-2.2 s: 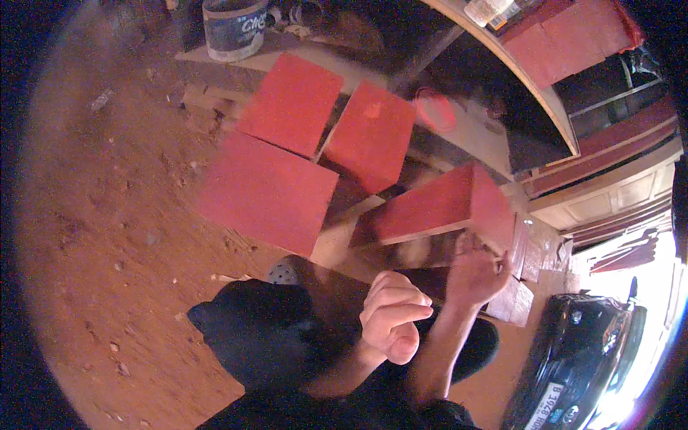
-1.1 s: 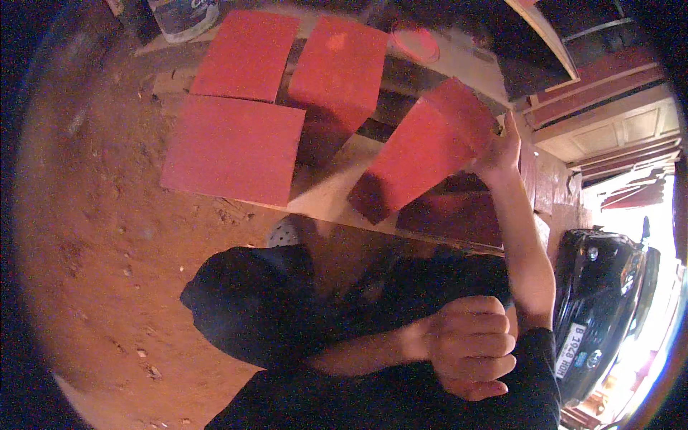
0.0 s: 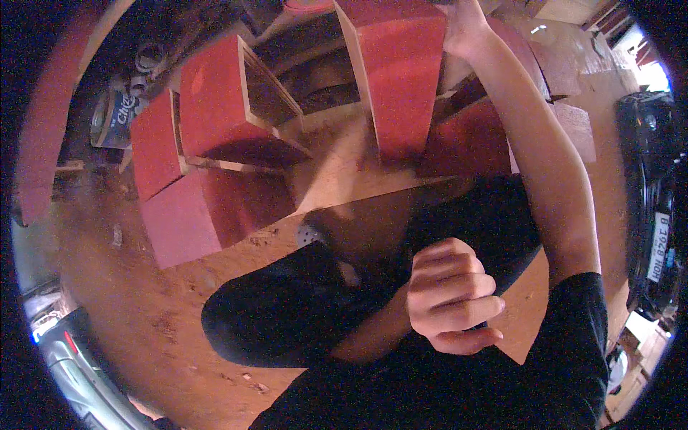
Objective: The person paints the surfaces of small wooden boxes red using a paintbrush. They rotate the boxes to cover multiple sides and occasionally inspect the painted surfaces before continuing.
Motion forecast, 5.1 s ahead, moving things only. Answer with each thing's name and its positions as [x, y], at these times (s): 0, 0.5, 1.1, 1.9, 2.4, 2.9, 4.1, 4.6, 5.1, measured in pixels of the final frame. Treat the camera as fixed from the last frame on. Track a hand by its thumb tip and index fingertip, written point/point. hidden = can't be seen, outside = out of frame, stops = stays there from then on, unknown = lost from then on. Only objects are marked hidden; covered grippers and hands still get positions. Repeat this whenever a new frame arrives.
red wooden box: [396, 70] [393, 65] [369, 72] [397, 57] [411, 58] [418, 62] [430, 58] [434, 57] [426, 56]
left hand: [493, 337]/[500, 301] [411, 188]/[395, 149] [244, 67]/[326, 59] [277, 49]/[359, 53] [301, 48]/[378, 54] [317, 51]/[390, 58] [351, 50]/[411, 58] [376, 51]/[412, 55] [380, 51]/[417, 54]
right hand: outside/[401, 3] outside/[397, 12] outside/[386, 9] outside/[389, 3] outside/[413, 19] outside/[428, 30] outside/[457, 27] outside/[469, 20] outside/[473, 23]

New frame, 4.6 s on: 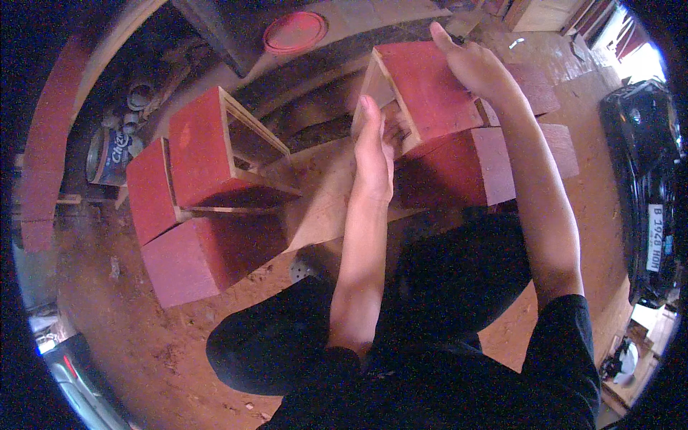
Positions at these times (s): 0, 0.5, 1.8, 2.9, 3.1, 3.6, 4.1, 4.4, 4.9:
red wooden box: [419, 97] [409, 97] [393, 103] [380, 103] [368, 122] stops
left hand: [362, 98]/[397, 94] [366, 99]/[402, 94] [394, 99]/[417, 95] [397, 102]/[407, 99] [402, 106]/[401, 96] [450, 239]/[399, 173] [436, 382]/[413, 344] [481, 393]/[461, 369] [501, 377]/[476, 353]
right hand: [433, 24]/[452, 50] [428, 28]/[456, 53] [449, 37]/[469, 61] [439, 19]/[464, 44] [439, 18]/[458, 37] [314, 126]/[334, 120] [298, 235]/[283, 216] [287, 243]/[240, 232] [278, 248]/[232, 242]

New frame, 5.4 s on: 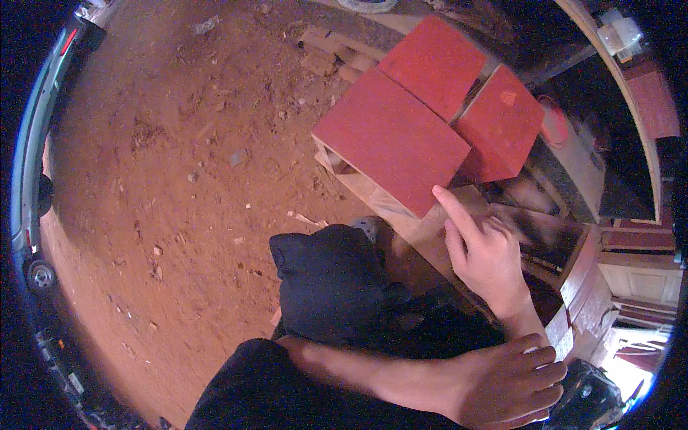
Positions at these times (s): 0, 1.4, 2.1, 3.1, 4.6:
red wooden box with yellow patches: [391, 144] [383, 136] [413, 167] [442, 193] [398, 188]
left hand: [544, 416]/[549, 398] [535, 419]/[541, 402] [539, 398]/[554, 375] [317, 170]/[360, 162] [246, 173]/[304, 148]
right hand: [455, 225]/[441, 188] [395, 194]/[451, 100] [439, 227]/[488, 144] [483, 275]/[525, 203] [484, 293]/[508, 241]

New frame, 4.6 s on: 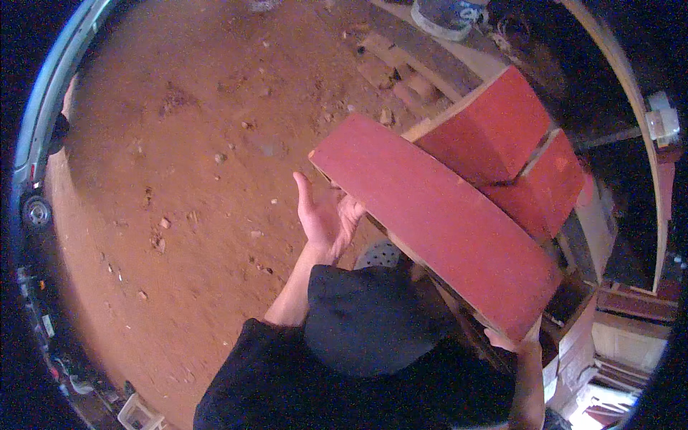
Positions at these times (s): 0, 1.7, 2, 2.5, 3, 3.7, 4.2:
red wooden box with yellow patches: [441, 226] [604, 232] [658, 240] [628, 371] [606, 300] [613, 315] [607, 317]
right hand: [489, 334]/[523, 291] [466, 351]/[514, 303] [465, 358]/[510, 311] [518, 363]/[528, 337] [542, 400]/[594, 377] [548, 382]/[589, 365] [537, 376]/[583, 355]

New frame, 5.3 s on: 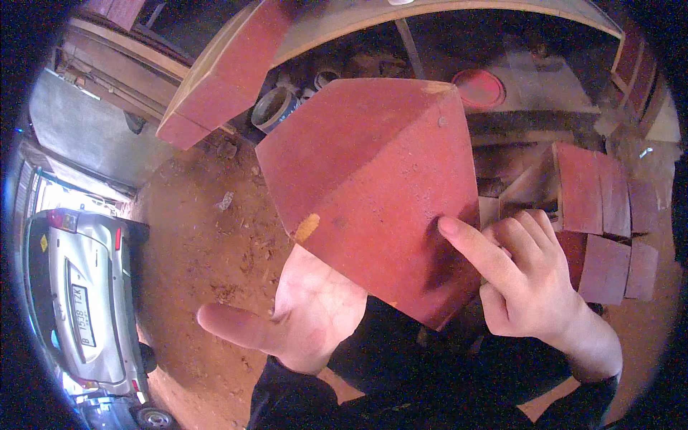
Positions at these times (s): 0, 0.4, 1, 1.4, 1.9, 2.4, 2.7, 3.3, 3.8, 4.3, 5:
red wooden box with yellow patches: [374, 196] [377, 196] [377, 194] [385, 186] [383, 190] [413, 204] [429, 218] [446, 225] [449, 240] [454, 244] [474, 253]
left hand: [197, 305]/[224, 202] [200, 297]/[226, 201] [208, 312]/[223, 193] [223, 320]/[334, 170] [234, 337]/[341, 161] [290, 370]/[409, 197] [365, 371]/[429, 220] [466, 366]/[481, 254] [500, 345]/[496, 263] [499, 329]/[497, 268] [411, 309]/[405, 287]
right hand: [497, 275]/[445, 226] [495, 279]/[447, 232] [489, 270]/[442, 218] [478, 278]/[446, 193] [496, 261]/[469, 198] [516, 168]/[484, 154] [520, 167]/[482, 174] [482, 297]/[507, 155] [503, 290]/[481, 176] [505, 289]/[479, 189] [521, 293]/[499, 199]

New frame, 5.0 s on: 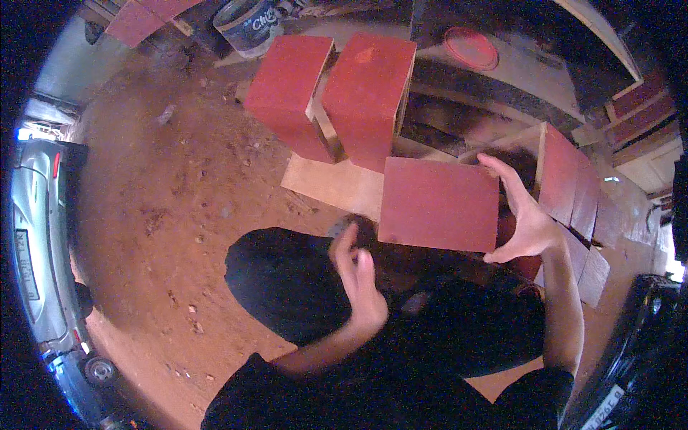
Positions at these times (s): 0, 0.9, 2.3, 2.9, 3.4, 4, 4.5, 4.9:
red wooden box with yellow patches: [439, 206] [434, 216] [488, 208] stops
paintbrush with yellow handle: hidden hidden [504, 306] [601, 334] [655, 268] [494, 132] [489, 142] [503, 182]
left hand: [362, 256]/[355, 230] [351, 234]/[375, 199] [388, 162]/[401, 93] [444, 167]/[453, 125] [471, 176]/[479, 140] [473, 183]/[513, 168] [490, 187]/[505, 169] [502, 236]/[521, 221]
right hand: [487, 263]/[482, 157] [479, 269]/[477, 179] [491, 316]/[481, 312] [572, 351]/[571, 343] [628, 291]/[616, 296] [533, 192]/[522, 194] [531, 197]/[525, 195] [507, 210]/[512, 180]

